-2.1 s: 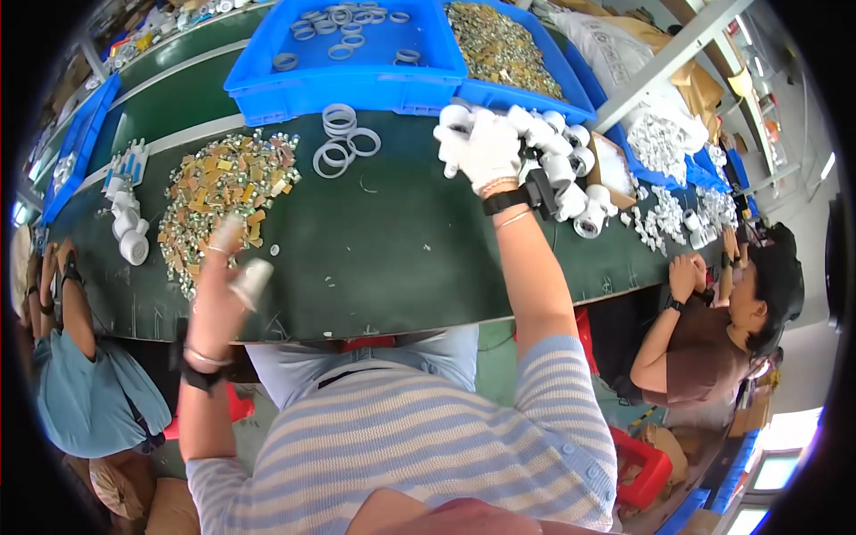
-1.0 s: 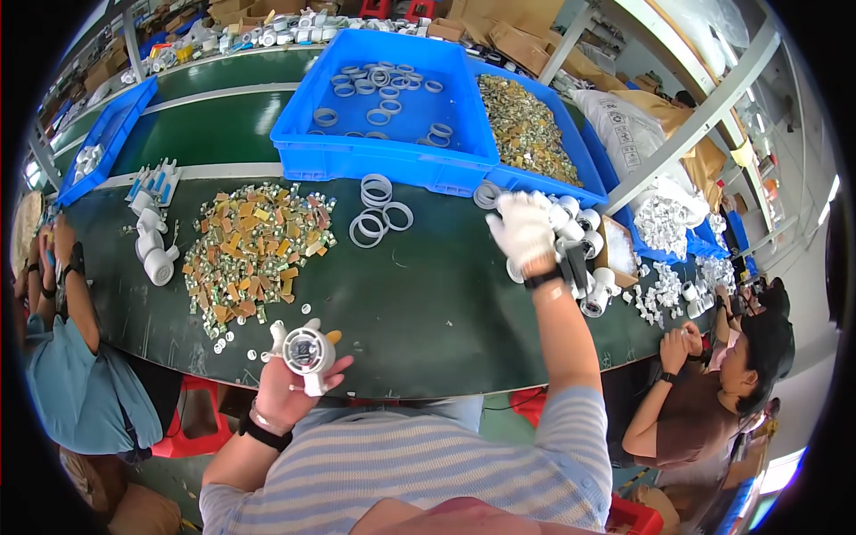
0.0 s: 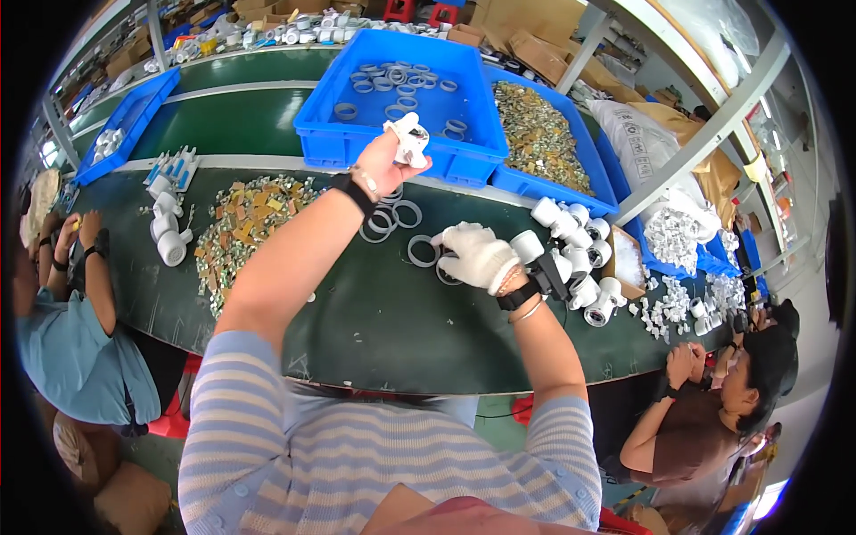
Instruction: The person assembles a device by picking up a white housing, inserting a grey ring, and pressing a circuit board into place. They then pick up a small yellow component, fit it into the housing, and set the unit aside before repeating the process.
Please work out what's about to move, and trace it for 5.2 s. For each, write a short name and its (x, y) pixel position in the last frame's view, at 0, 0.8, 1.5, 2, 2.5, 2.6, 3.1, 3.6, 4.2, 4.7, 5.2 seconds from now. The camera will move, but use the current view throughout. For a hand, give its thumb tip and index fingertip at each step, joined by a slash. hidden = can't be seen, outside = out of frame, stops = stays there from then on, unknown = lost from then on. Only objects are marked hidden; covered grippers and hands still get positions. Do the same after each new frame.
white plastic housing: (408, 138) (305, 332) (347, 357) (350, 340) (359, 353) (343, 329) (339, 316) (344, 319) (352, 324) (358, 343) (412, 351)
grey plastic ring: (424, 250) (378, 281) (391, 356) (386, 332) (379, 335) (402, 325) (403, 333) (364, 348) (370, 348) (378, 360) (431, 361)
grey plastic ring: (452, 269) (469, 288) stops
left hand: (403, 123)/(414, 126) (319, 338)/(326, 310) (353, 392)/(382, 353) (353, 377)/(378, 342) (367, 383)/(380, 344) (361, 353)/(355, 291) (328, 319)/(349, 304) (360, 373)/(354, 301) (376, 384)/(356, 303) (388, 396)/(389, 337) (287, 319)/(270, 313)
right hand: (447, 258)/(443, 244) (392, 308)/(387, 298) (424, 358)/(407, 357) (428, 335)/(418, 313) (404, 356)/(397, 344) (412, 345)/(416, 332) (421, 346)/(418, 329) (390, 365)/(391, 341) (393, 365)/(392, 338) (369, 371)/(377, 320) (418, 338)/(431, 339)

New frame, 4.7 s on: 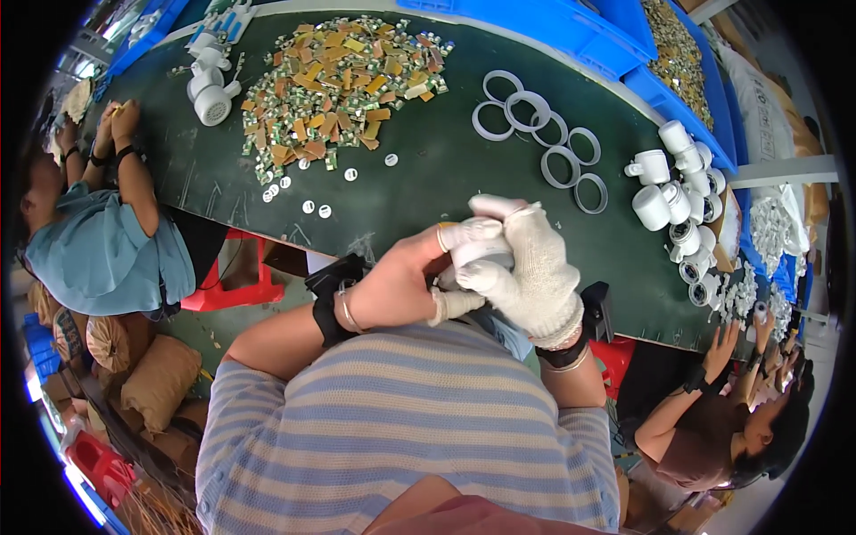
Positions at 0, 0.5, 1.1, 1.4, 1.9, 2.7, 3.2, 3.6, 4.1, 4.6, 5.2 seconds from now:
white plastic housing: (479, 251) (535, 267) (554, 233) (507, 297) (513, 286) (483, 267) (203, 182) (183, 164) stops
white plastic housing: (651, 207) (651, 207) (651, 207) (651, 207) (651, 207) (651, 207) (651, 207) (656, 206) (456, 262) (431, 200) (455, 219)
grey plastic ring: (479, 265) (536, 274) (550, 230) hidden hidden hidden hidden hidden hidden hidden hidden
grey plastic ring: hidden hidden hidden hidden hidden hidden hidden hidden hidden (518, 239) (472, 254)
small yellow circuit board: hidden hidden (377, 187) (461, 252) (455, 263) (438, 267) (280, 230) (181, 206) stops
left hand: (473, 308)/(494, 232) (354, 186)/(332, 177) (386, 197)/(381, 180) (455, 264)/(470, 242) (456, 285)/(463, 262) (447, 284)/(451, 268) (182, 169)/(180, 155) (379, 208)/(351, 124) (469, 310)/(467, 221) (399, 172)/(440, 173) (431, 217)/(445, 184)
right hand: (461, 274)/(483, 206) (526, 239)/(535, 241) (514, 262)/(518, 251) (496, 280)/(498, 268) (491, 281)/(494, 276) (467, 283)/(472, 274) (471, 259)/(477, 239) (635, 202)/(670, 208) (535, 227)/(546, 189) (541, 251)/(536, 234) (498, 272)/(501, 246)

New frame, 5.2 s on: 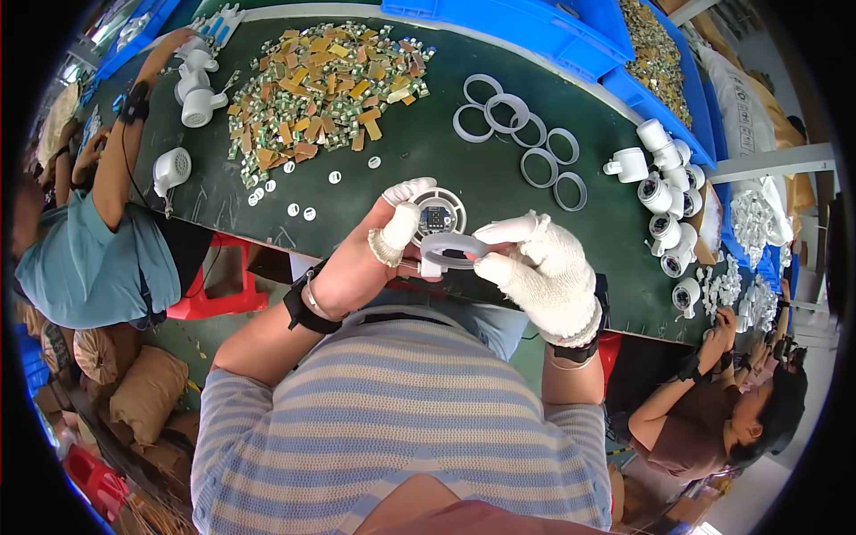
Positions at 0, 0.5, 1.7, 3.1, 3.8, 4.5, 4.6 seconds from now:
white plastic housing: (171, 169) (171, 169) (171, 169) (171, 169) (171, 169) (171, 169) (199, 123)
white plastic housing: (436, 218) (444, 233) (503, 263) (467, 269) (455, 257) hidden hidden
grey plastic ring: (453, 250) (452, 261) (510, 268) hidden hidden hidden hidden
left hand: (413, 216)/(426, 185) (443, 300)/(438, 189) (412, 228)/(392, 180) (439, 276)/(444, 255) (436, 277)/(435, 259) (173, 137)/(168, 114) (187, 118)/(170, 91)
right hand: (480, 267)/(481, 241) (474, 272)/(477, 245) (492, 233)/(502, 230) (471, 273)/(472, 265) (451, 276)/(460, 263) (500, 235)/(503, 223) (570, 209)/(573, 205)

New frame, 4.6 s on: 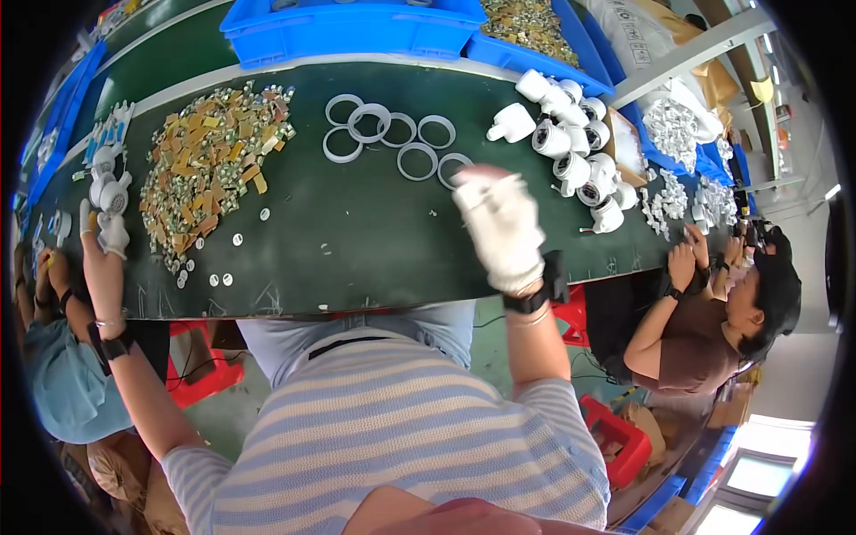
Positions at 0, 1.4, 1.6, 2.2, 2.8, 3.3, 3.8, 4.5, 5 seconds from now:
white plastic housing: (512, 123) (295, 262) (283, 231) (345, 231) (342, 251) (342, 263) (396, 262) (426, 219) (379, 289)
grey plastic ring: (436, 131) (436, 131) (382, 130) (350, 259) (340, 280) (347, 272) (404, 272) (434, 215) hidden
small yellow circuit board: hidden hidden hidden hidden hidden hidden hidden (316, 233) (351, 274)
left hand: (112, 223)/(92, 202) (332, 277)/(256, 221) (280, 235)/(261, 193) (329, 279)/(332, 209) (363, 315)/(326, 215) (364, 308)/(338, 226) (341, 281)/(339, 219) (315, 236)/(321, 211) (351, 284)/(355, 259)
right hand: (463, 191)/(465, 187) (349, 283)/(334, 239) (390, 148)/(391, 134) (385, 273)/(378, 248) (375, 287)/(366, 260) (362, 275)/(369, 220) (382, 248)/(389, 232) (410, 256)/(411, 242) (390, 282)/(385, 273)

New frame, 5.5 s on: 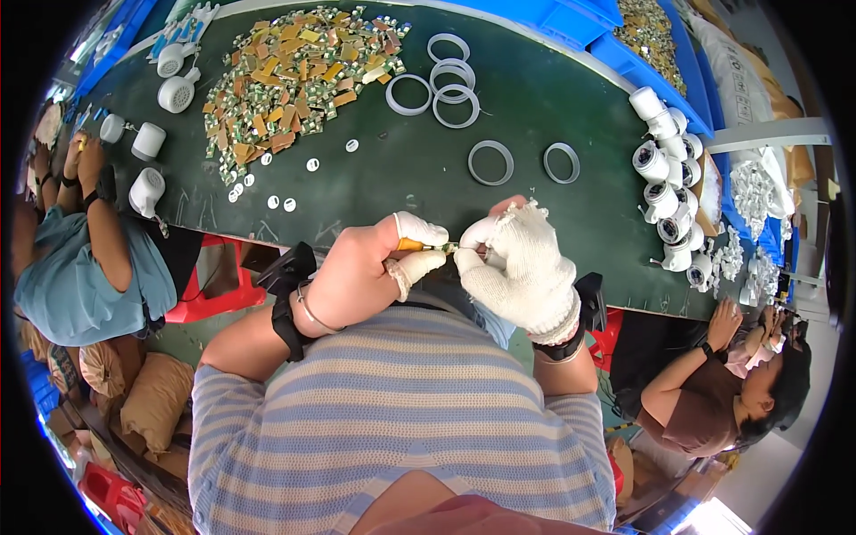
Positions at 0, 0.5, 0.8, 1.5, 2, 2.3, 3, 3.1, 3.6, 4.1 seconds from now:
white plastic housing: (479, 257) (464, 263) (462, 265) (435, 249) (205, 202) (147, 192) stops
white plastic housing: (677, 258) (677, 258) (677, 258) (677, 258) (677, 258) (681, 259) (396, 225) (392, 223) (363, 283) (432, 212)
grey plastic ring: (491, 163) (491, 163) (491, 163) (491, 163) (491, 163) (491, 163) (491, 163) (505, 168) (436, 285) (447, 246)
small yellow circuit board: (427, 246) (425, 250) (424, 250) (386, 220) (218, 225) (164, 229) stops
left hand: (431, 265)/(433, 243) (432, 270)/(438, 247) (431, 268)/(435, 248) (381, 242)/(379, 220) (204, 123)/(179, 93) (374, 207)/(371, 146) (397, 241)/(406, 184) (401, 249)/(397, 179) (357, 302)/(404, 269) (396, 211)/(419, 175)
right hand: (467, 258)/(470, 251) (465, 263)/(470, 254) (460, 269)/(464, 256) (440, 253)/(441, 226) (563, 234)/(574, 218) (677, 243)/(693, 250) (487, 212)/(496, 177) (499, 199)/(503, 181) (463, 313)/(455, 291) (473, 266)/(478, 240)

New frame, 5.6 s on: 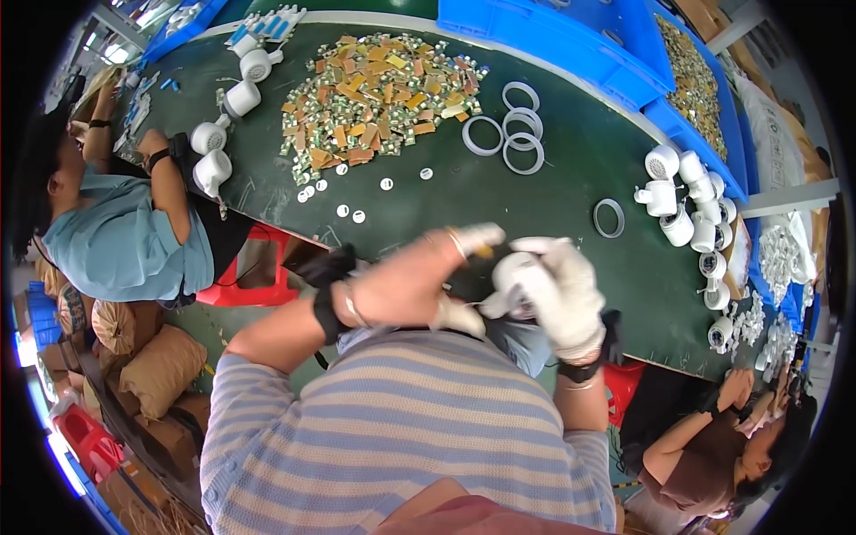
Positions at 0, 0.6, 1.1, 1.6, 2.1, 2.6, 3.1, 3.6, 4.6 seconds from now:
white plastic housing: (519, 285) (581, 266) (587, 261) (530, 289) (524, 295) (525, 296) (526, 291) (515, 283) hidden
grey plastic ring: (523, 298) (589, 265) (591, 259) hidden hidden hidden hidden hidden hidden
small yellow circuit board: hidden (424, 174) (477, 244) (486, 251) (489, 266) (484, 276) (481, 283) (485, 266) hidden
left hand: (474, 311)/(497, 233) (410, 185)/(413, 170) (474, 246)/(490, 232) (488, 273)/(492, 257) (486, 273)/(493, 256) (486, 294)/(496, 274) (482, 301)/(489, 284) (480, 278)/(480, 267) (483, 297)/(505, 231)
right hand: (522, 273)/(522, 258) (589, 267)/(596, 251) (549, 277)/(553, 272) (518, 292)/(521, 283) (510, 295)/(517, 291) (512, 299)/(518, 292) (508, 305)/(514, 296) (507, 291)/(514, 277) (599, 273)/(623, 244)

